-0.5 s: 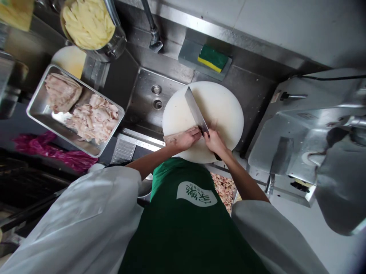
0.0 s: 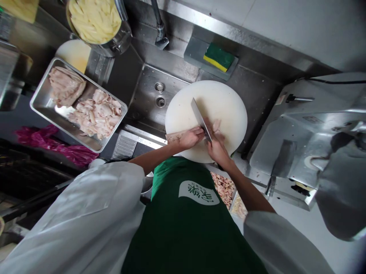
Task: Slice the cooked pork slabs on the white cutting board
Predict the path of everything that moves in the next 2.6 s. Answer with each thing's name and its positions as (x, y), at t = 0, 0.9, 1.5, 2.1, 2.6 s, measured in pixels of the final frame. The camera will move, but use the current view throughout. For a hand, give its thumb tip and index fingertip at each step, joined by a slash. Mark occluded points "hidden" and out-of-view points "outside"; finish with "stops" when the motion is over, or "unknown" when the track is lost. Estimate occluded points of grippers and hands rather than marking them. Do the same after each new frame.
steel kitchen knife: (202, 123) (196, 115) (195, 111) (197, 131) (205, 129)
long strip of cooked pork: (183, 137) (181, 137) (181, 136) (178, 135) (191, 135)
left hand: (204, 138)/(204, 139) (201, 137)/(200, 137) (199, 138)/(201, 137) (174, 143)/(177, 131) (194, 143)/(202, 136)
right hand: (211, 144)/(210, 146) (206, 132)/(205, 132) (204, 132)/(204, 132) (203, 151)/(202, 148) (206, 150)/(208, 144)

